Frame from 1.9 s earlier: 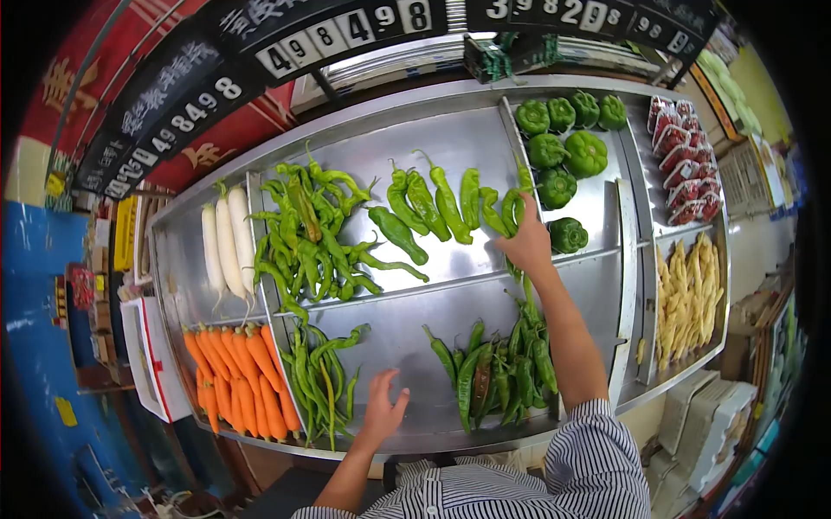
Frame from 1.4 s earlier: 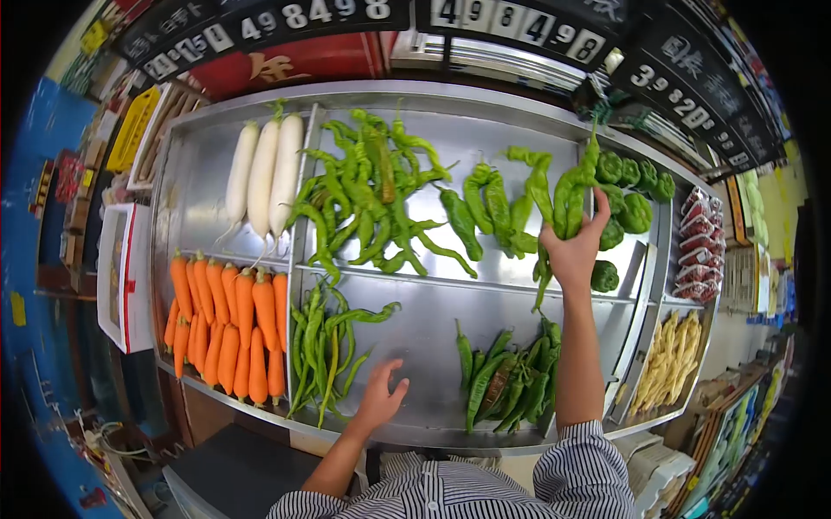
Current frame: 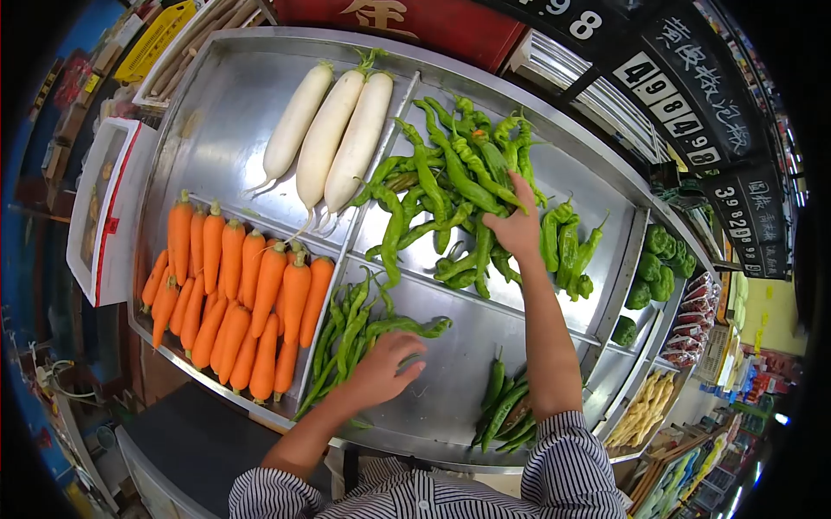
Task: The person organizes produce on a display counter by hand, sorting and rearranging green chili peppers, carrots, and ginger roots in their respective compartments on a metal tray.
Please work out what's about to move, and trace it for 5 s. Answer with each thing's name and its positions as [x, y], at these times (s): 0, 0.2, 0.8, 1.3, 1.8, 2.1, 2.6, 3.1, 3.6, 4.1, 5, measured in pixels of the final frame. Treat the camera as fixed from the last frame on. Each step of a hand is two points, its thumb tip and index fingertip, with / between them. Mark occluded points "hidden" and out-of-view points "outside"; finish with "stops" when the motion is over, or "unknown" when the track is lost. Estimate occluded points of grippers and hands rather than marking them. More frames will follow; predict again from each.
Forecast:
bunch of long twisted green peppers: [493, 182] [493, 184] [509, 189] [545, 194] [538, 189] [539, 189] [484, 168] [498, 176] [498, 176] hidden hidden
thick green pepper with orange tinge: [492, 156] [492, 156] [506, 167] hidden hidden hidden [482, 163] [477, 169] [477, 169] [490, 163] [559, 233]
left hand: [420, 366]/[421, 350] [419, 336]/[419, 320] [471, 225]/[467, 202] [441, 232]/[439, 208] [470, 263]/[469, 237] [460, 249]/[462, 231] [401, 243]/[378, 211] [410, 219]/[394, 201] [449, 229]/[445, 211] [491, 198]/[480, 171] [571, 261]/[545, 220]
right hand: [486, 215]/[510, 171] [489, 217]/[512, 177] [513, 226]/[534, 195] [555, 225]/[556, 202] [540, 221]/[547, 197] [537, 214]/[541, 193] [485, 203]/[499, 179] [502, 261]/[522, 234] [470, 297]/[478, 271] [524, 335]/[531, 323] [592, 268]/[596, 268]

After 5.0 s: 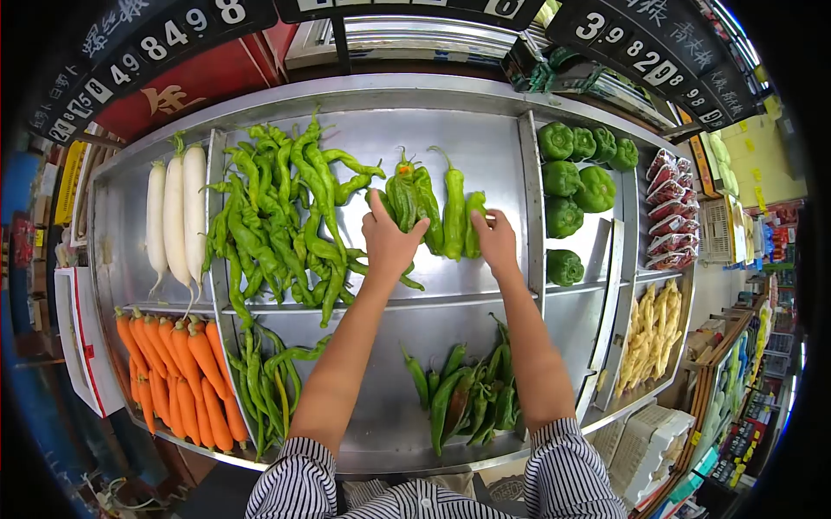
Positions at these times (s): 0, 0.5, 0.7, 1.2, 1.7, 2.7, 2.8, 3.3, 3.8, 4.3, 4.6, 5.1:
thick green pepper with orange tinge: [403, 199] [478, 204] [479, 213] [471, 220] stops
bunch of thick light green peppers: [435, 214] [485, 211] stops
handful of twisted green peppers: hidden hidden hidden hidden [258, 250] [253, 234] [255, 230] [220, 264] [209, 282] [211, 264] [187, 219] [236, 204]
handful of twisted green peppers: hidden hidden hidden hidden [327, 244] [339, 223] [340, 220] [344, 235] [246, 236] hidden hidden hidden
left hand: [426, 224]/[374, 195] [486, 229]/[456, 193] [482, 239]/[453, 208] [461, 294]/[443, 262] [341, 407]/[328, 393] [280, 281]/[255, 255] [285, 278]/[254, 252] [234, 319]/[216, 290] [227, 318]/[205, 291] [203, 313]/[191, 281] [185, 277]/[172, 239] [235, 249]/[227, 236]
right hand: [470, 216]/[486, 212] [511, 231]/[535, 202] [517, 236]/[535, 209] [507, 237]/[527, 214] [411, 294]/[425, 273] [354, 254]/[366, 223] [357, 249]/[367, 220] [368, 285]/[399, 222] [260, 257]/[268, 223] [306, 260]/[337, 227] [304, 242]/[336, 214] [376, 315]/[384, 299]

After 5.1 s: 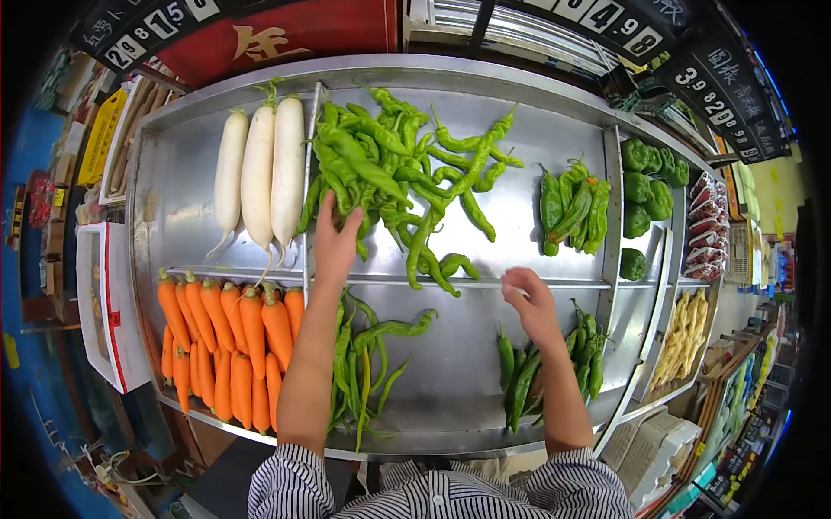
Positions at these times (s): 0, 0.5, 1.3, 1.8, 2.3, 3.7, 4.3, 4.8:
long metal divider strip: [654, 309] [654, 309] [654, 309] [639, 339] [637, 369] [506, 305] [508, 297] [505, 297]
left hand: [359, 208]/[339, 195] [428, 276]/[407, 251] [474, 301]/[470, 277] [540, 384]/[527, 359] [515, 434]/[512, 420] [300, 495]/[298, 491] [298, 496]/[294, 490] [303, 502]/[294, 494]
right hand: [505, 288]/[509, 275] [489, 195]/[514, 179] [606, 284]/[601, 275] [621, 391]/[638, 384] [627, 400]/[632, 392] [499, 348]/[512, 341] [498, 334]/[510, 329] [500, 333]/[511, 328]

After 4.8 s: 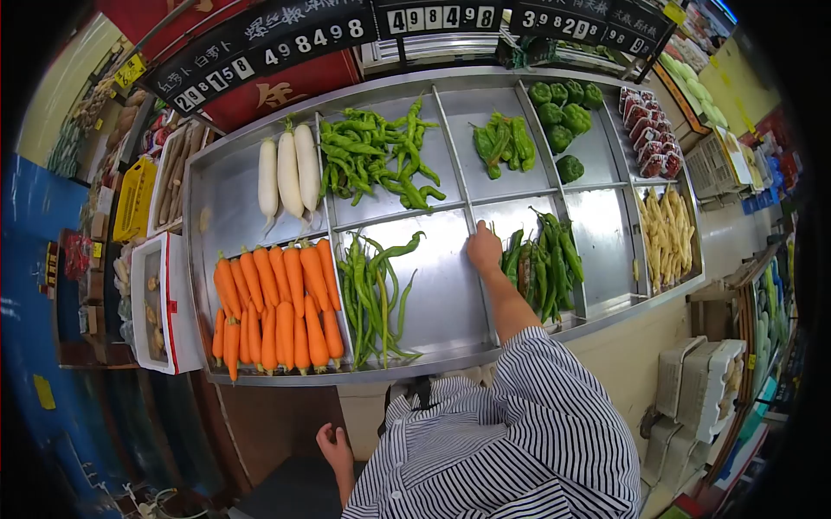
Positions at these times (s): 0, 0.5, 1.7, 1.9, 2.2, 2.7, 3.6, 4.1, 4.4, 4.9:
bunch of thin green chilies: [373, 296] [373, 296] [404, 286] [400, 288] [394, 283] [401, 280] [385, 289] [395, 290] stops
left hand: [338, 430]/[330, 426] [357, 416]/[344, 408] [463, 326]/[454, 309] [449, 353]/[441, 340] [411, 392]/[404, 383] [319, 406]/[318, 401] [288, 406]/[289, 402] [292, 408]/[293, 405] [293, 413]/[293, 409] [319, 432]/[317, 429]
right hand: [473, 236]/[480, 231] [496, 233]/[501, 229] [550, 305]/[552, 299] [491, 300]/[491, 293] [433, 304]/[429, 270] [444, 300]/[450, 292] [376, 254]/[389, 252] [399, 318]/[405, 308] [405, 327]/[410, 316] [410, 333]/[418, 309]

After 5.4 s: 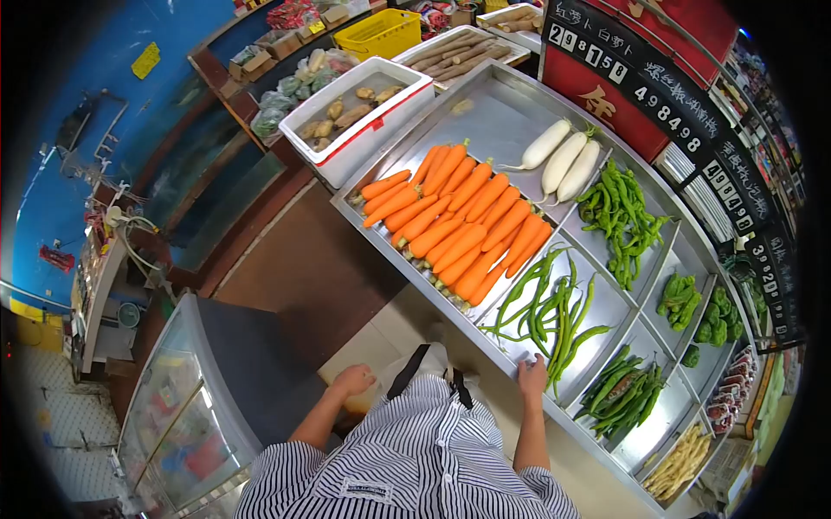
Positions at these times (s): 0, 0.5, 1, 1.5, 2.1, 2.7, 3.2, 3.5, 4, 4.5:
small orange carrot: [384, 186] [384, 186] [386, 183] [396, 187] [397, 190] [402, 193] [398, 196] stops
left hand: [374, 379]/[369, 372] [358, 284]/[354, 280] [372, 198]/[371, 192] [392, 194]/[392, 174] [391, 191]/[386, 181] [392, 191]/[393, 182] [393, 196]/[396, 183] [402, 201]/[406, 184] [449, 180]/[452, 154] [422, 220]/[432, 203]
right hand: [522, 362]/[536, 354] [522, 364]/[533, 361] [489, 345]/[525, 353] [489, 349]/[523, 358] [491, 351]/[524, 359] [491, 350]/[523, 358] [490, 348]/[523, 356] [488, 347]/[524, 356] [421, 419]/[422, 424] [430, 409]/[428, 413]

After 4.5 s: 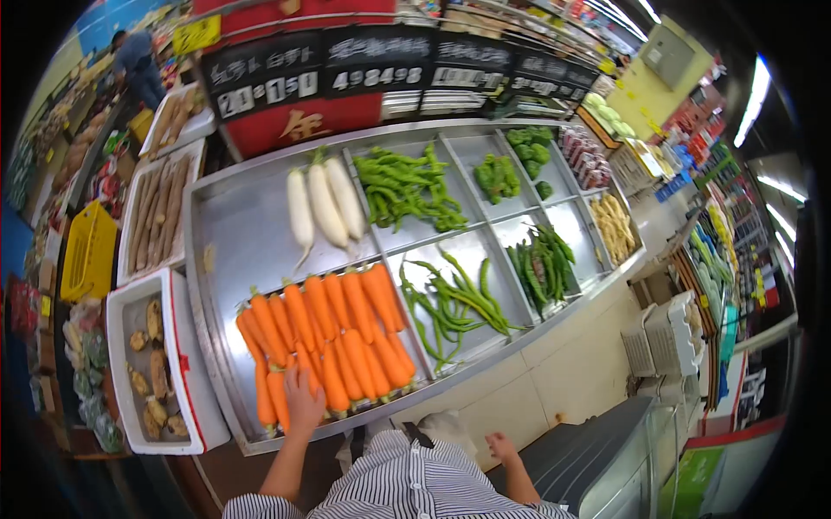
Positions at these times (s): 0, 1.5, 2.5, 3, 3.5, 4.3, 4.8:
knobby ginger root: hidden [620, 233] [620, 233] [620, 233] [605, 209] [621, 214] [643, 249]
left hand: [319, 389]/[306, 371] [610, 313]/[612, 301] [611, 309]/[602, 293] [610, 311]/[597, 303] [618, 311]/[609, 310] [630, 260]/[622, 255] [614, 224]/[602, 216]
right hand: [486, 438]/[487, 440] [635, 392]/[633, 392] [662, 281]/[659, 281] [642, 246]/[640, 245] [619, 212]/[621, 199] [639, 205]/[638, 199] [660, 234]/[658, 233]

